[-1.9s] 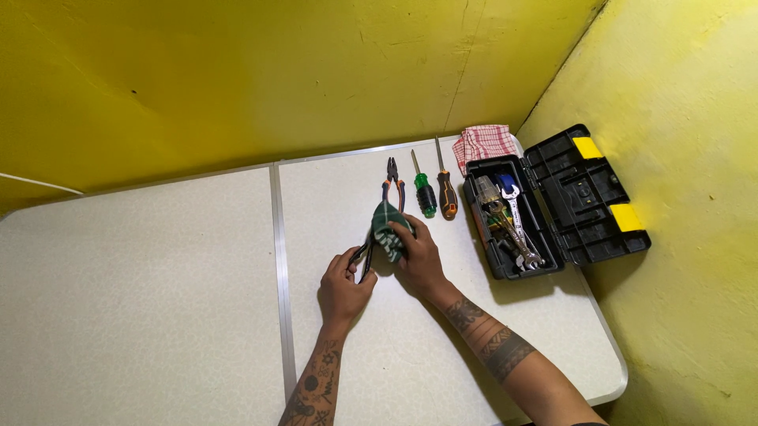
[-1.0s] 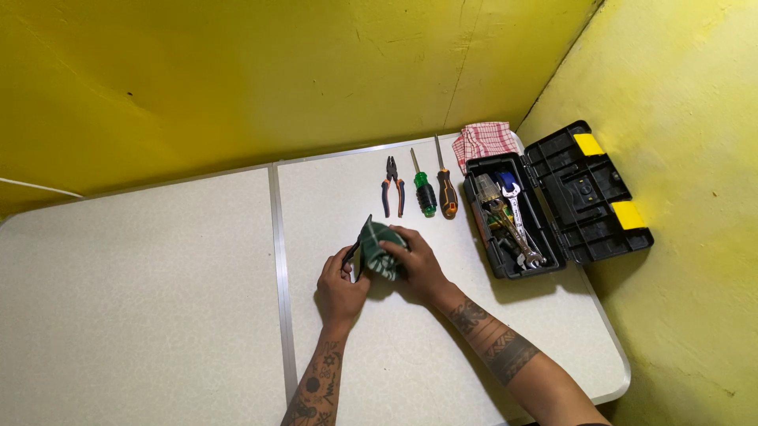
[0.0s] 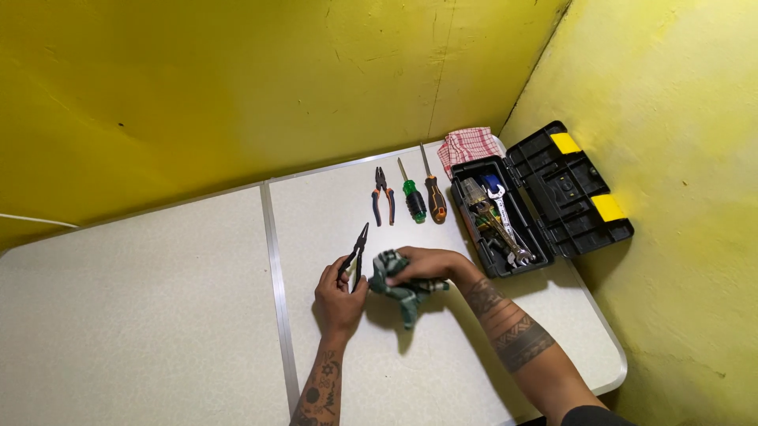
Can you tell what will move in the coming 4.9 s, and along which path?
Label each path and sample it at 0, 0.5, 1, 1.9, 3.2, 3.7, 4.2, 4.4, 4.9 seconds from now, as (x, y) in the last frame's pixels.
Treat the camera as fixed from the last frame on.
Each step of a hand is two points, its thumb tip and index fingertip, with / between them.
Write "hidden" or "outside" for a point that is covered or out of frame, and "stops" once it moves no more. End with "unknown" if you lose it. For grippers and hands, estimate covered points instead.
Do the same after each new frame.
black bent-nose pliers: (359, 248) (356, 248) (375, 265) (371, 259) (366, 256) (352, 253) (353, 257) (365, 256) (360, 253)
green and white cloth: (398, 284) (398, 234) (399, 240) (400, 236) (390, 241) (382, 255) (380, 257) (403, 239) (394, 245)
left hand: (363, 282)/(350, 259) (363, 281)/(350, 257) (383, 284)/(372, 256) (377, 279)/(359, 260) (364, 274)/(356, 262) (348, 271)/(352, 263) (345, 271)/(355, 267) (356, 272)/(362, 270) (353, 268)/(359, 266)
right hand: (384, 294)/(382, 282) (389, 217)/(396, 215) (375, 251)/(381, 244) (379, 239)/(384, 236) (382, 248)/(386, 239) (378, 263)/(379, 249) (378, 262)/(380, 245) (396, 237)/(397, 229) (381, 249)/(386, 240)

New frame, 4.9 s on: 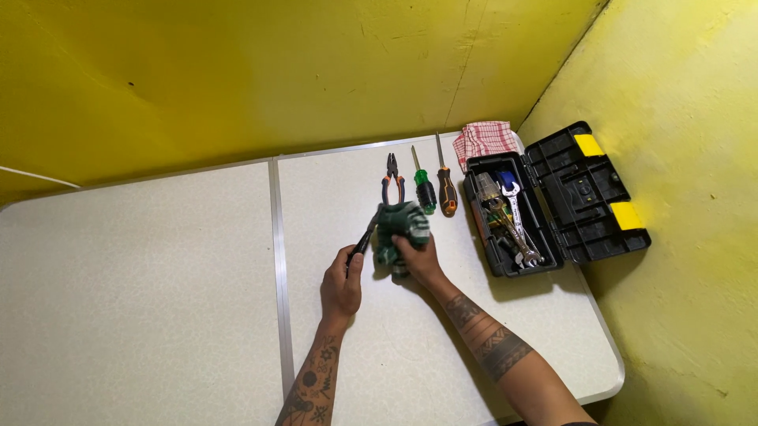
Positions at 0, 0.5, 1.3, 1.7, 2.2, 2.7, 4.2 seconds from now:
black bent-nose pliers: (365, 239) (356, 236) (368, 239) (367, 238) (366, 238) (346, 233) (362, 239)
left hand: (357, 253)/(363, 252) (349, 254)/(358, 253) (353, 254)/(364, 261) (352, 254)/(363, 265) (354, 254)/(365, 261) (339, 251)/(356, 257) (351, 258)/(364, 267)
right hand: (387, 236)/(392, 227) (383, 247)/(386, 237) (394, 235)/(400, 216) (392, 236)/(398, 216) (393, 232)/(400, 213) (389, 238)/(394, 221) (392, 251)/(398, 227)

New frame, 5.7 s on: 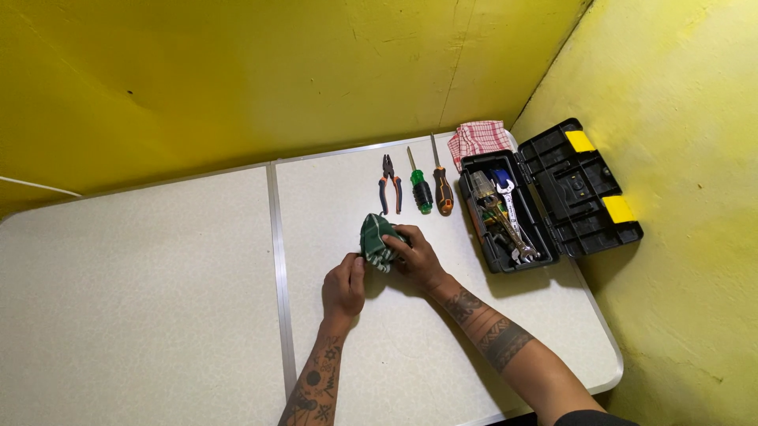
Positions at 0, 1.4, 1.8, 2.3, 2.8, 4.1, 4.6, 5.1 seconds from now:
green and white cloth: (378, 241) (397, 225) (386, 239) (394, 227) stops
right hand: (394, 255)/(383, 234) (395, 241)/(404, 216) (387, 256)/(390, 226) (392, 243)/(398, 216) stops

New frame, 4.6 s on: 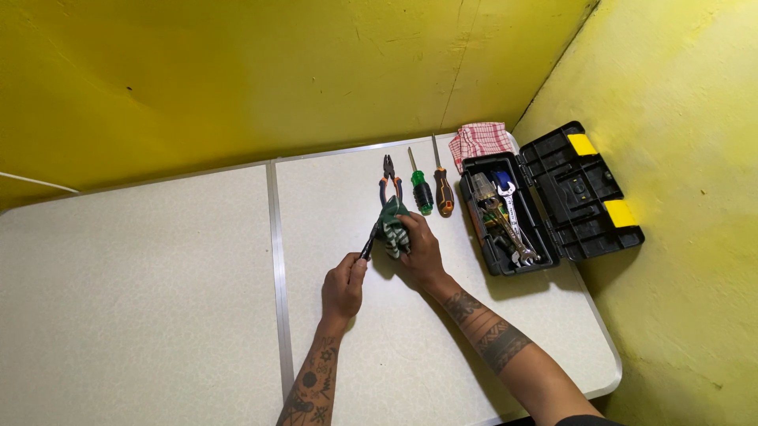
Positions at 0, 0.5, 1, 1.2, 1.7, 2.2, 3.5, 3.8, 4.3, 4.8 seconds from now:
green and white cloth: (393, 227) (391, 228) (382, 241) (387, 232) (384, 238) (386, 236) (385, 241) (398, 225) (397, 225) (390, 232)
left hand: (361, 260)/(369, 265) (358, 259)/(370, 267) (351, 257)/(365, 265) (360, 260)/(370, 271) (358, 258)/(365, 280) (360, 259)/(368, 278) (353, 256)/(366, 273) stops
right hand: (389, 243)/(399, 216) (393, 246)/(397, 220) (379, 257)/(386, 229) (386, 249)/(393, 220) (388, 254)/(389, 226) (389, 251)/(390, 225) (383, 254)/(388, 230) (391, 240)/(403, 214) (393, 237)/(403, 215) (386, 245)/(393, 221)

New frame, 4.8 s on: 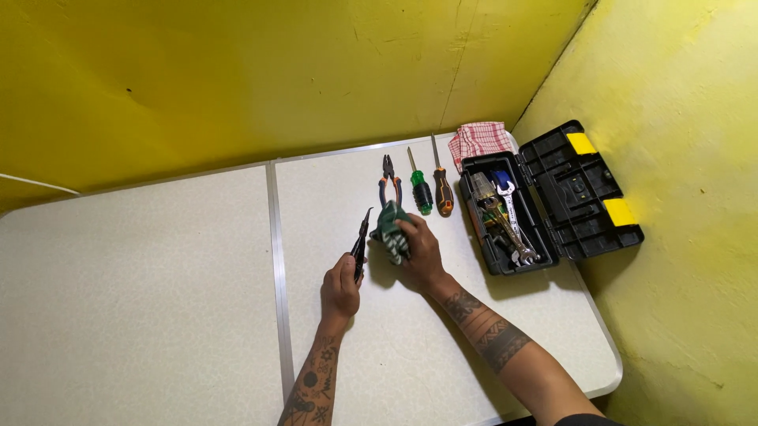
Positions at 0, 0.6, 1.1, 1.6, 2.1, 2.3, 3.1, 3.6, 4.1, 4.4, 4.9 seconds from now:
green and white cloth: (390, 232) (377, 250) (380, 248) (379, 247) (378, 249) (395, 227) (379, 248) (381, 243) (385, 239) (383, 242) (383, 245)
left hand: (348, 257)/(367, 269) (350, 257)/(363, 267) (361, 259)/(370, 258) stops
right hand: (385, 245)/(392, 222) (377, 262)/(377, 238) (380, 259)/(379, 236) (378, 260)/(379, 235) (378, 262)/(377, 237) (390, 242)/(399, 217) (382, 258)/(380, 237) (383, 258)/(385, 231) (382, 255)/(389, 228) (383, 257)/(387, 230) (382, 259)/(385, 234)

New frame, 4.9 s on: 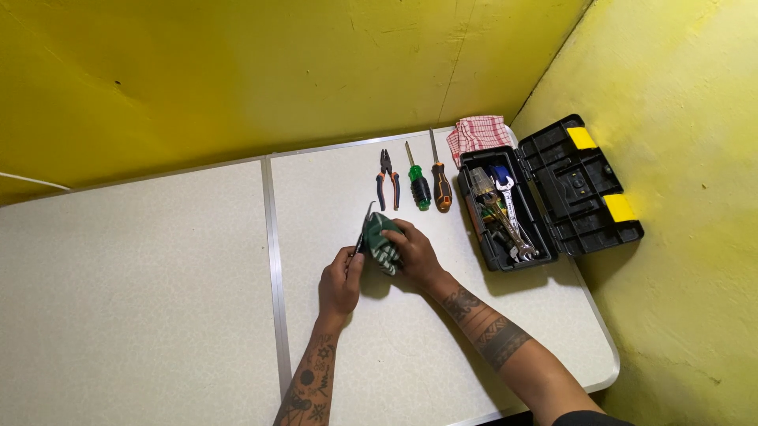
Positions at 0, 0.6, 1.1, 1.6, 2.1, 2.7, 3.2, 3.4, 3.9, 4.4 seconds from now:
green and white cloth: (380, 241) (381, 242) (385, 242) (379, 243) (384, 238) (390, 226) (398, 221) (380, 230) (376, 235) (379, 224)
left hand: (358, 255)/(366, 256) (374, 263)/(368, 254) (370, 268)/(358, 251) (367, 266)/(351, 254) (363, 269)/(352, 254) (369, 268)/(352, 254) stops
right hand: (379, 255)/(382, 230) (381, 254)/(382, 229) (380, 261)/(388, 232) (380, 255)/(383, 231) (380, 256)/(391, 226) (386, 242)/(393, 214) (397, 234)/(406, 211) (381, 241)/(381, 216) (383, 246)/(379, 220) (394, 246)/(385, 212)

